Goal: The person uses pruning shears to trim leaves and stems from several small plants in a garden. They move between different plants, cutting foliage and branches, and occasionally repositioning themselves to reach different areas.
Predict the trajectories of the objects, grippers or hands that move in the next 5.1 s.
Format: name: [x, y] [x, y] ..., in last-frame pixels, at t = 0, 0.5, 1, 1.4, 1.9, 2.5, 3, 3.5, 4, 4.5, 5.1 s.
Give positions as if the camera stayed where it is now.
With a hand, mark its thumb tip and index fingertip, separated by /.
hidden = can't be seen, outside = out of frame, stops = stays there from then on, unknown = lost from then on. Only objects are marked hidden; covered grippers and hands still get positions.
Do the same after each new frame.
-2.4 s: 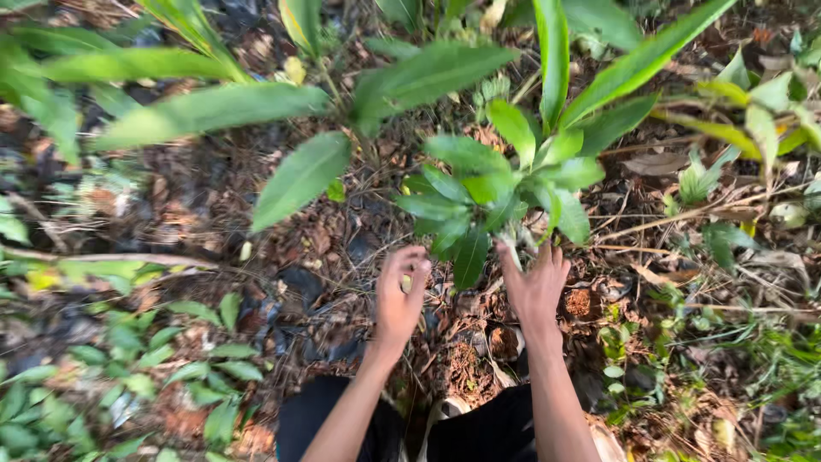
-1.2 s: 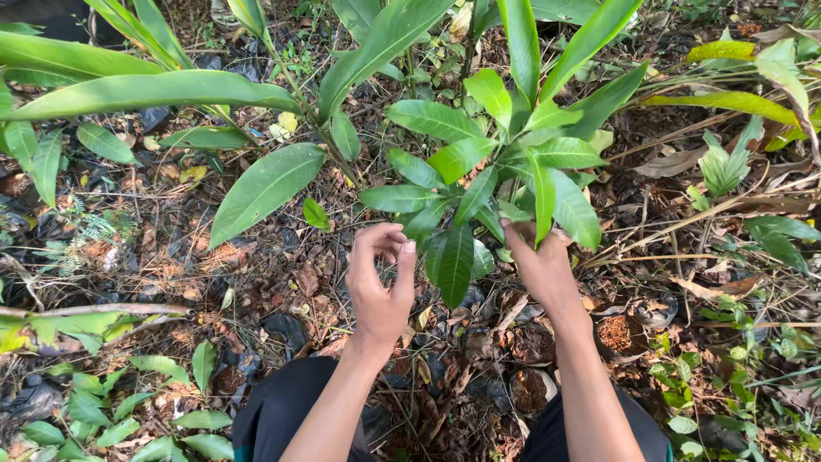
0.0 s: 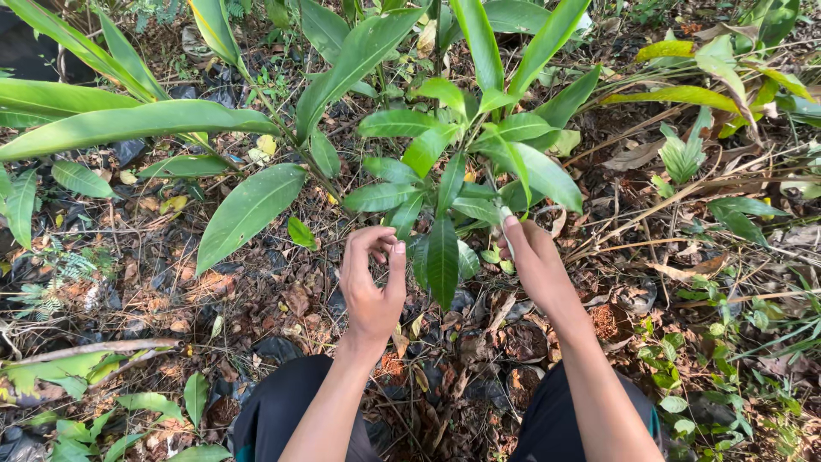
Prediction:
pruning shears with pale handles: [504, 216] [483, 207] [490, 194] [512, 219] [483, 211] [491, 210] [476, 193] [497, 197] [487, 214] [481, 206] [468, 246]
right hand: [510, 220]/[501, 242] [482, 215]/[496, 214] [499, 194]/[491, 214] [525, 214]/[509, 239] [487, 218]/[501, 219] [494, 216]/[517, 217] [478, 196]/[500, 194] [507, 209]/[513, 213] [480, 229]/[505, 221] [499, 203]/[487, 238] [493, 224]/[463, 264]

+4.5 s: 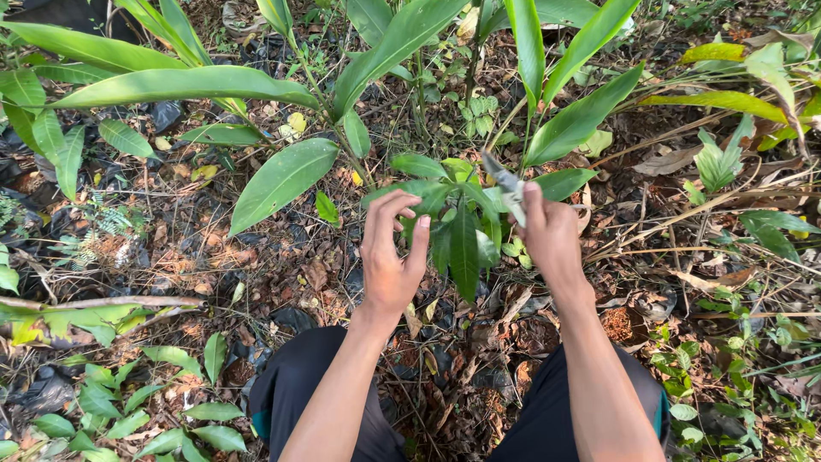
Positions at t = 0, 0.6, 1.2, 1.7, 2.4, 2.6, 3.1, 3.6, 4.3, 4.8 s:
pruning shears with pale handles: [511, 190] [494, 229] [510, 211] [507, 237] [505, 232] [489, 231] [502, 239] [488, 212] [513, 236] [488, 237]
left hand: [424, 220]/[414, 200] [418, 214]/[409, 195] [419, 215]/[410, 197] [429, 217]/[419, 198] [431, 218]/[422, 201] [432, 220]/[423, 201] [430, 219]/[422, 203] [428, 218]/[422, 205] [424, 216]/[421, 208] [433, 219]/[428, 211]
right hand: [529, 187]/[513, 224] [522, 209]/[487, 247] [534, 201]/[521, 248] [520, 223]/[508, 248] [517, 218]/[505, 245] [503, 218]/[492, 242] [510, 234]/[509, 256] [485, 229]/[518, 207] [519, 223]/[518, 255] [497, 215]/[486, 240]

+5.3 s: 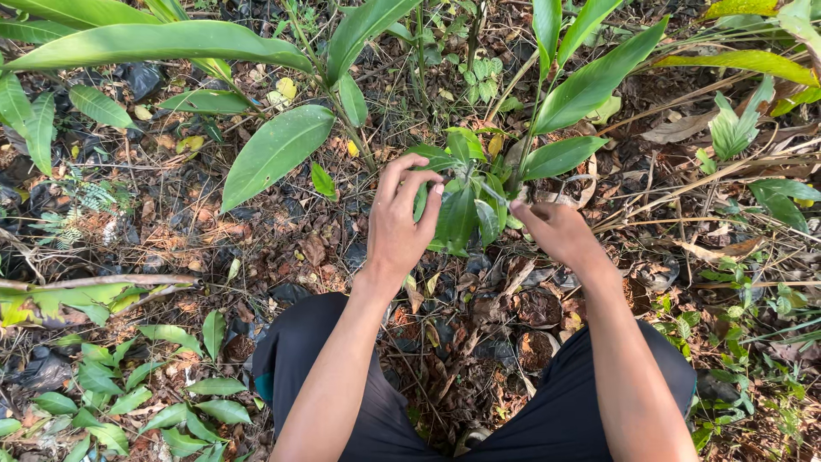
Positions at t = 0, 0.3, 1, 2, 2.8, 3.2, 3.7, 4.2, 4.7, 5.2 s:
pruning shears with pale handles: [509, 205] [498, 226] [481, 195] [486, 201] [494, 210] [482, 224] [470, 204] [526, 219] [515, 190] [525, 208]
left hand: [438, 190]/[436, 180] [440, 190]/[435, 180] [431, 195]/[427, 184] [435, 192]/[431, 182] [438, 195]/[434, 187] [440, 196]/[437, 188] [433, 197]/[429, 187] [438, 198]/[434, 188] [439, 210]/[434, 200] [444, 213]/[440, 202]
right hand: [517, 206]/[529, 219] [511, 208]/[499, 231] [497, 180]/[484, 219] [505, 194]/[496, 227] [504, 198]/[507, 242] [496, 210]/[475, 238] [484, 192]/[460, 219] [529, 212]/[536, 235] [509, 180]/[524, 202] [538, 187]/[523, 217]

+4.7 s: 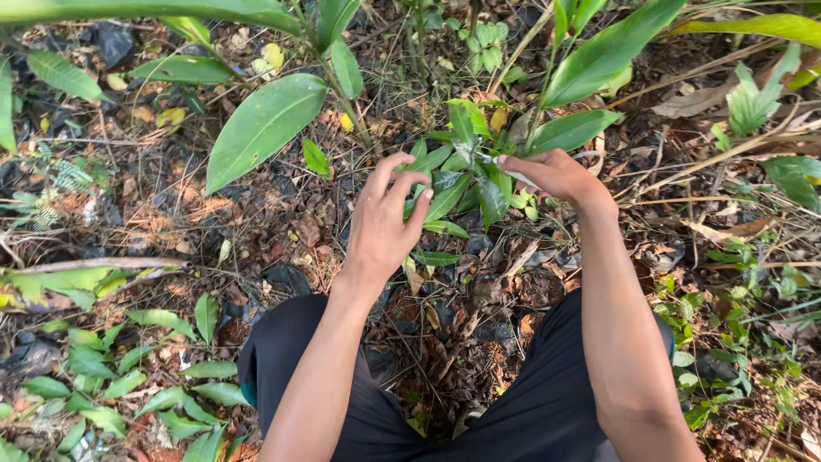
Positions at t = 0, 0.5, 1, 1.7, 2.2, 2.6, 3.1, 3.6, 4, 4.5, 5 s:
pruning shears with pale handles: [508, 171] [518, 190] [478, 202] [484, 213] [493, 245] [496, 186] [467, 183] [475, 183] [498, 189] [468, 191] [494, 182]
right hand: [502, 160]/[517, 183] [532, 168]/[516, 199] [489, 181]/[476, 212] [477, 187]/[485, 228] [470, 232]/[497, 253] [483, 201]/[524, 176] [464, 186]/[494, 197] [465, 198]/[507, 180] [486, 206]/[529, 180] [460, 206]/[495, 199] [493, 198]/[509, 193]

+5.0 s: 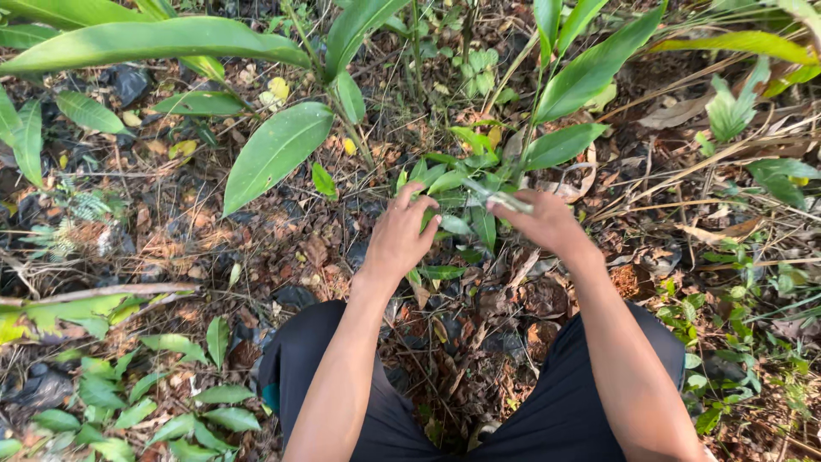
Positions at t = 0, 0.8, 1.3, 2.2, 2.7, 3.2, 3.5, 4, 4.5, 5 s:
pruning shears with pale handles: [498, 198] [555, 115] [547, 139] [540, 156] [554, 198] [527, 181] [511, 165] [451, 192] [376, 170] [348, 162]
left hand: [437, 220]/[431, 208] [472, 229]/[466, 217] [460, 230]/[454, 216] [470, 229]/[464, 217] [472, 233]/[467, 223] [458, 232]/[453, 224] [421, 218]/[416, 206] [321, 177]/[322, 169] [291, 184]/[295, 179] [278, 174]/[291, 169]
right hand: [498, 212]/[512, 207] [541, 124]/[587, 113] [556, 149]/[563, 160] [538, 152]/[560, 177] [551, 199]/[587, 201] [526, 177]/[548, 191] [516, 159]/[523, 184] [459, 173]/[448, 201] [384, 146]/[367, 195] [352, 135]/[340, 181]

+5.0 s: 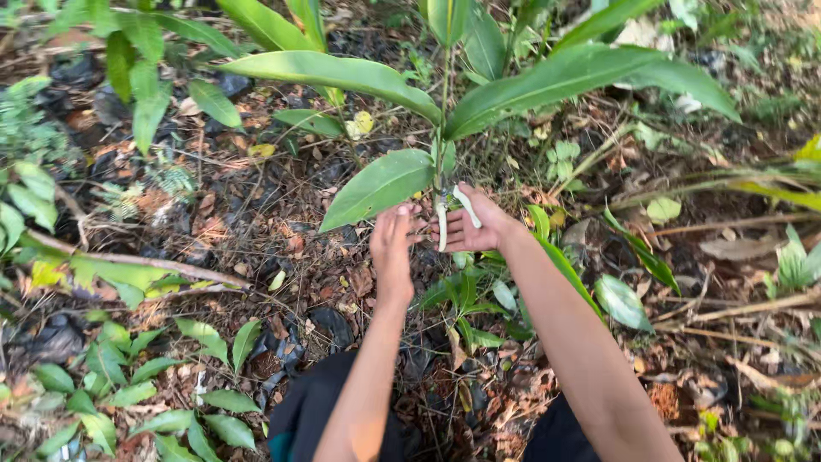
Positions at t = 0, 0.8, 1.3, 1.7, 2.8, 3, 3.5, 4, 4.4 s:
pruning shears with pale handles: [448, 208] [478, 172] [478, 170] [493, 180] [467, 155] [486, 141] [486, 163] [449, 194] [528, 187]
left hand: [401, 208]/[409, 204] [421, 215]/[437, 214] [432, 215]/[444, 214] [422, 220]/[436, 216] [389, 230]/[407, 225] [389, 228]/[405, 222] [413, 227]/[427, 226] [398, 229]/[413, 225] [395, 229]/[406, 228]
right hand: [460, 184]/[433, 223] [485, 181]/[496, 202] [470, 182]/[504, 175] [499, 183]/[519, 210] [475, 159]/[482, 168] [485, 158]/[500, 159] [475, 174]/[514, 160] [463, 198]/[490, 223] [540, 172]/[518, 198]

